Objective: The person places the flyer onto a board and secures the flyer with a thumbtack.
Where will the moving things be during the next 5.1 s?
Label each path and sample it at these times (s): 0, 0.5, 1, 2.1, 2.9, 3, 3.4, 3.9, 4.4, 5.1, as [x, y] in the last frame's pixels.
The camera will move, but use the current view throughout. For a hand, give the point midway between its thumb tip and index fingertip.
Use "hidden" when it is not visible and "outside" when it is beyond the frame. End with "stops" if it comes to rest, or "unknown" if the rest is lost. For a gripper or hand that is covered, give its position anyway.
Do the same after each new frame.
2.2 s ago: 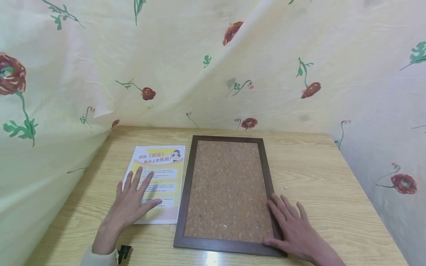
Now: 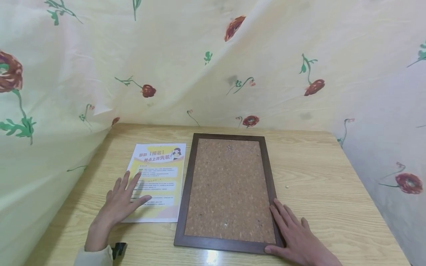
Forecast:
left hand: [151, 184] [146, 185] [141, 186] [136, 198] [138, 198] [138, 198] [134, 195] [126, 192] stops

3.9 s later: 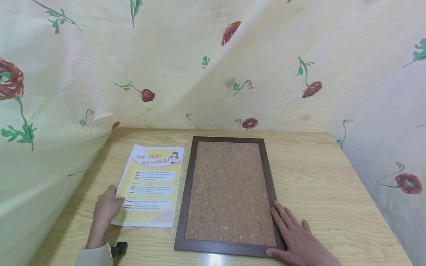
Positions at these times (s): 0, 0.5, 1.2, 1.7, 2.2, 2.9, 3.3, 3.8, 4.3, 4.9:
yellow and white paper flyer: [149, 184] [146, 184] [148, 179] [146, 175] [150, 172] [162, 170] [168, 170] [176, 169] [181, 170] [187, 171]
left hand: [127, 196] [125, 195] [126, 193] [125, 190] [128, 186] [139, 185] [145, 186] [153, 186] [158, 187] [164, 186]

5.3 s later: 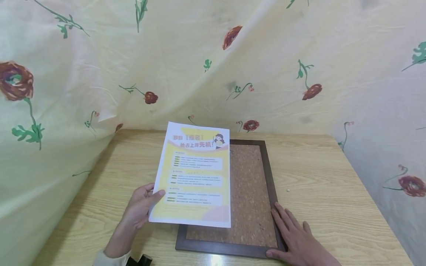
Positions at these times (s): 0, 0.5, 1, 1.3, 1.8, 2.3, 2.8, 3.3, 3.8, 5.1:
yellow and white paper flyer: [194, 174] [202, 175] [208, 177] [210, 178] [216, 181] [220, 182] [221, 182] [225, 183] [227, 185] [229, 189]
left hand: [172, 187] [180, 188] [186, 189] [188, 190] [193, 191] [197, 192] [201, 192] [204, 192] [207, 193] [211, 197]

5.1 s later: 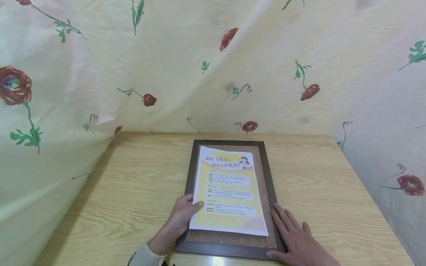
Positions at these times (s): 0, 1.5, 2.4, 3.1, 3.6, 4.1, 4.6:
left hand: [210, 199] [214, 198] [206, 200] [196, 198] [198, 202] [205, 214] [208, 223]

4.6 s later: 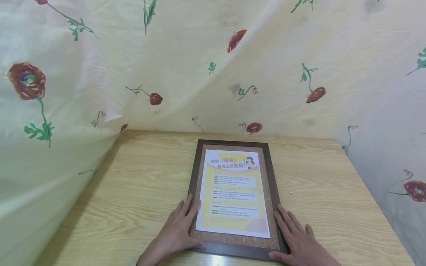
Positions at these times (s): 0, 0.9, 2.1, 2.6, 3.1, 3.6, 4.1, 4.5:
right hand: [276, 232] [277, 232] [280, 223] [297, 196] [300, 191] [298, 190] stops

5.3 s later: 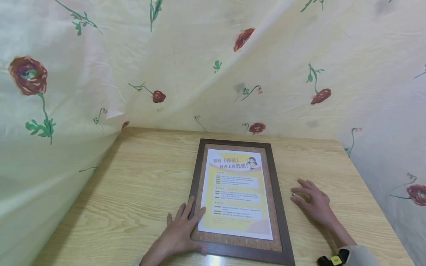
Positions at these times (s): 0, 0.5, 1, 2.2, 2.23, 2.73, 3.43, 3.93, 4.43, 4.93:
small metal thumbtack: [294, 194] [292, 195] [293, 195] [297, 191] [297, 191] [294, 190] [294, 188] [294, 180] [287, 172] [280, 165]
right hand: [299, 194] [300, 195] [300, 195] [304, 191] [304, 190] [302, 190] [303, 188] [301, 181] [294, 173] [287, 164]

